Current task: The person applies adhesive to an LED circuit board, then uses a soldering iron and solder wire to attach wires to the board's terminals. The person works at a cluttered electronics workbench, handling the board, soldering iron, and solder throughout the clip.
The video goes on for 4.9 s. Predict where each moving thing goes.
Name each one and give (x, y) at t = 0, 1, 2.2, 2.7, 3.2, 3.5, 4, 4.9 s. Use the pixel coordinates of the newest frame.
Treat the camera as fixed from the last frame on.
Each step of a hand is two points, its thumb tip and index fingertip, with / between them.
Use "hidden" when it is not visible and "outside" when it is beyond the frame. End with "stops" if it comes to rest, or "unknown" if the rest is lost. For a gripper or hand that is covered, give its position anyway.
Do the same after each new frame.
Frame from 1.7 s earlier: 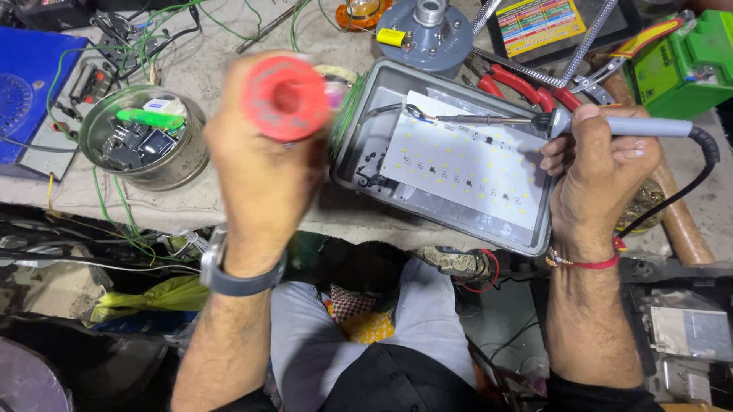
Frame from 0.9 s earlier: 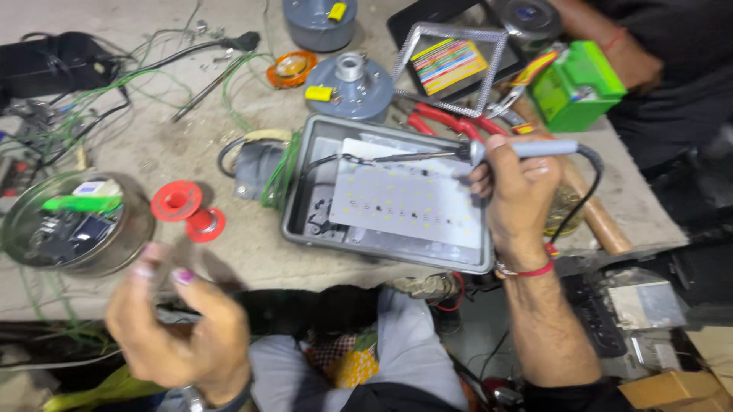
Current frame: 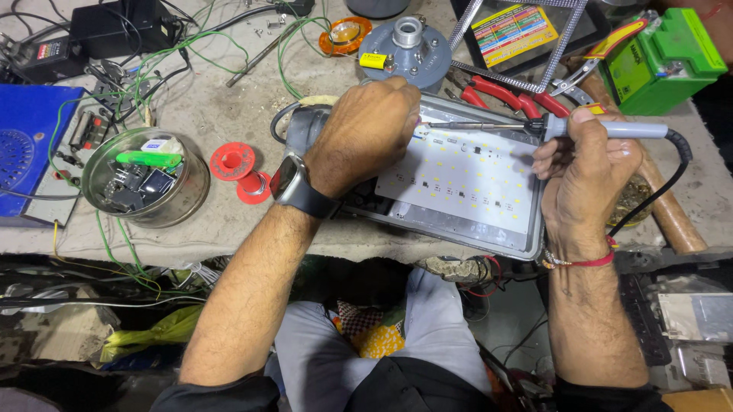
left hand: (413, 121)/(403, 117) (403, 132)/(400, 127) (401, 120)/(408, 119) (404, 121)/(410, 119) stops

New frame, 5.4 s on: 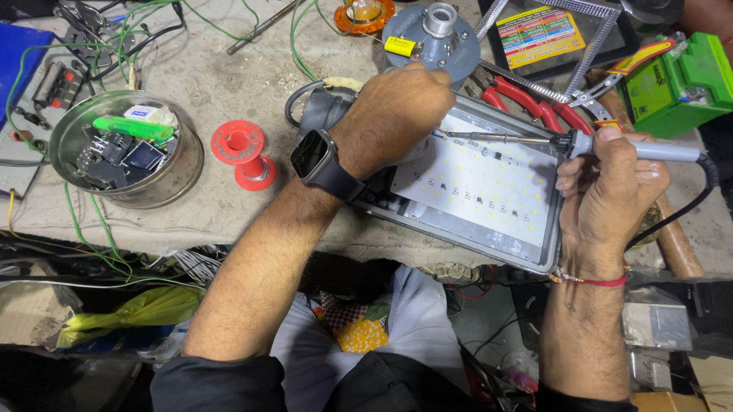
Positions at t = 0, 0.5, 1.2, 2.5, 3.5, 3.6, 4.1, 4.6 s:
left hand: (424, 109)/(431, 111) (426, 110)/(432, 112) (428, 109)/(436, 108) (423, 137)/(430, 116) (430, 123)/(440, 116) stops

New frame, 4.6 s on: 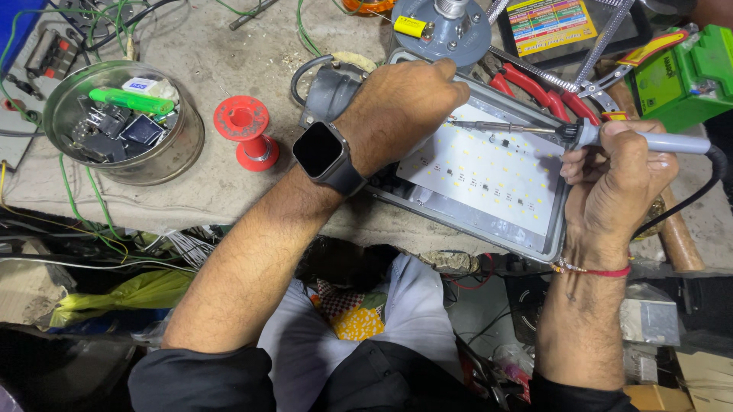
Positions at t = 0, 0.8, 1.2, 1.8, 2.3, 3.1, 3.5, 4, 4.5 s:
red solder wire spool: (249, 134) (249, 134) (249, 134) (249, 134) (249, 134) (269, 167) (314, 180) (327, 181) (328, 180)
soldering iron with gray handle: (588, 134) (588, 135) (589, 135) (605, 135) (622, 128) (609, 178) (562, 169) (557, 174) (557, 172)
left hand: (439, 102)/(448, 97) (438, 102)/(449, 95) (439, 101)/(451, 95) (437, 104)/(444, 99) (426, 112)/(434, 99) (279, 176)/(225, 107) (349, 191)/(290, 113) (360, 197)/(320, 129) (361, 197)/(327, 134)
right hand: (617, 132)/(611, 139) (617, 134)/(613, 139) (618, 133)/(613, 140) (636, 134)/(625, 141) (657, 127)/(634, 134) (634, 201)/(604, 195) (600, 174)/(575, 181) (589, 179)/(569, 185) (592, 177)/(571, 188)

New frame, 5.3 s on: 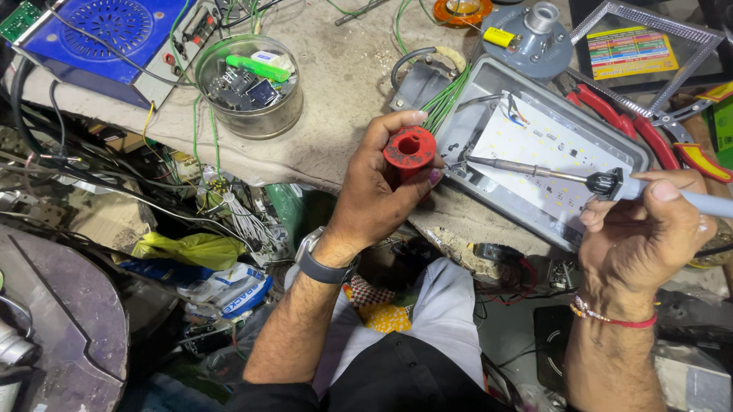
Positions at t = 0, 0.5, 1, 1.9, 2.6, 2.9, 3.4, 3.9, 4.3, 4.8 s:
red solder wire spool: (412, 158) (416, 157) (417, 156) (339, 78) (338, 86) stops
soldering iron with gray handle: (628, 187) (624, 188) (620, 188) (691, 171) (668, 168) (664, 175) (663, 175) (677, 175) (652, 209) (641, 206)
black cable with colored wire leads: (508, 102) (508, 102) (508, 102) (508, 102) (508, 102) (524, 124) stops
left hand: (437, 177)/(422, 119) (440, 176)/(425, 119) (440, 176)/(426, 119) (364, 93)/(331, 41) (483, 117)/(494, 111) (510, 113)/(508, 113) (506, 112)/(503, 117) (502, 108)/(504, 113) stops
right hand: (662, 192)/(638, 206) (658, 195)/(636, 206) (656, 192)/(633, 205) (729, 177)/(706, 190) (706, 171)/(691, 188) (704, 175)/(688, 187) (701, 173)/(688, 196) (718, 173)/(695, 190) (689, 214)/(674, 229) (681, 207)/(669, 221)

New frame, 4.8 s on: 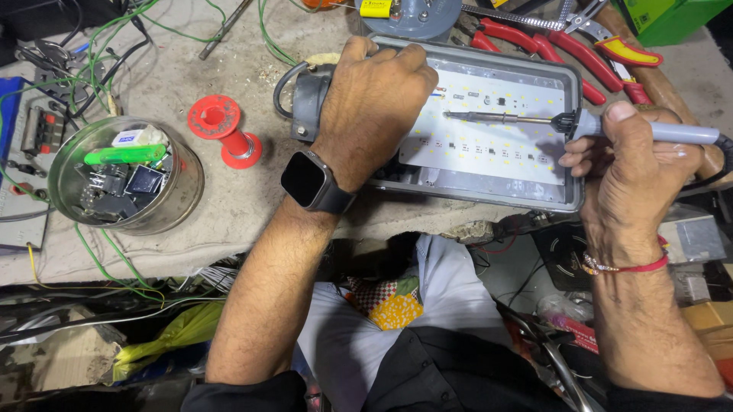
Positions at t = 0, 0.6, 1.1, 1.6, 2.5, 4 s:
soldering iron with gray handle: (584, 124) (607, 117) (583, 100) (579, 106) (619, 133) (649, 128)
left hand: (412, 86)/(417, 87) (411, 86)/(420, 87) (408, 84)/(417, 87) (411, 85)/(417, 87) (407, 89)/(414, 89) (443, 128)/(436, 119)
right hand: (622, 114)/(615, 128) (643, 105)/(625, 125) (619, 89)/(614, 99) (610, 101)/(611, 115) (655, 148)/(647, 146) (632, 176)/(662, 144)

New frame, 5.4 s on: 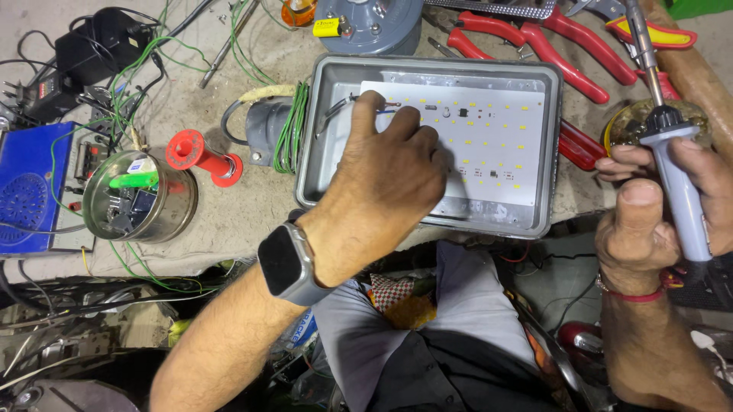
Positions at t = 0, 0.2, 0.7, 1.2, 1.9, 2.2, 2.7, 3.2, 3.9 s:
soldering iron with gray handle: (668, 135) (671, 135) (669, 140) (710, 127) (579, 88) (576, 93) (573, 88) (578, 91) (588, 90)
black cable with colored wire leads: (349, 101) hidden hidden hidden (390, 105) (391, 107) hidden hidden hidden
left hand: (411, 186)/(421, 167) (402, 134)/(399, 120) (386, 101)/(392, 84) (372, 108)/(375, 99) (366, 109)/(370, 110) (367, 108)/(373, 104) (370, 104)/(379, 99) (369, 103)/(377, 98) (371, 96)/(372, 90)
right hand: (646, 187)/(686, 152) (648, 191)/(690, 156) (644, 192)/(683, 161) (709, 185)/(708, 145) (619, 77)/(621, 88) (615, 80)/(616, 96) (610, 77)/(613, 93) (616, 76)/(619, 91) (627, 78)/(628, 89)

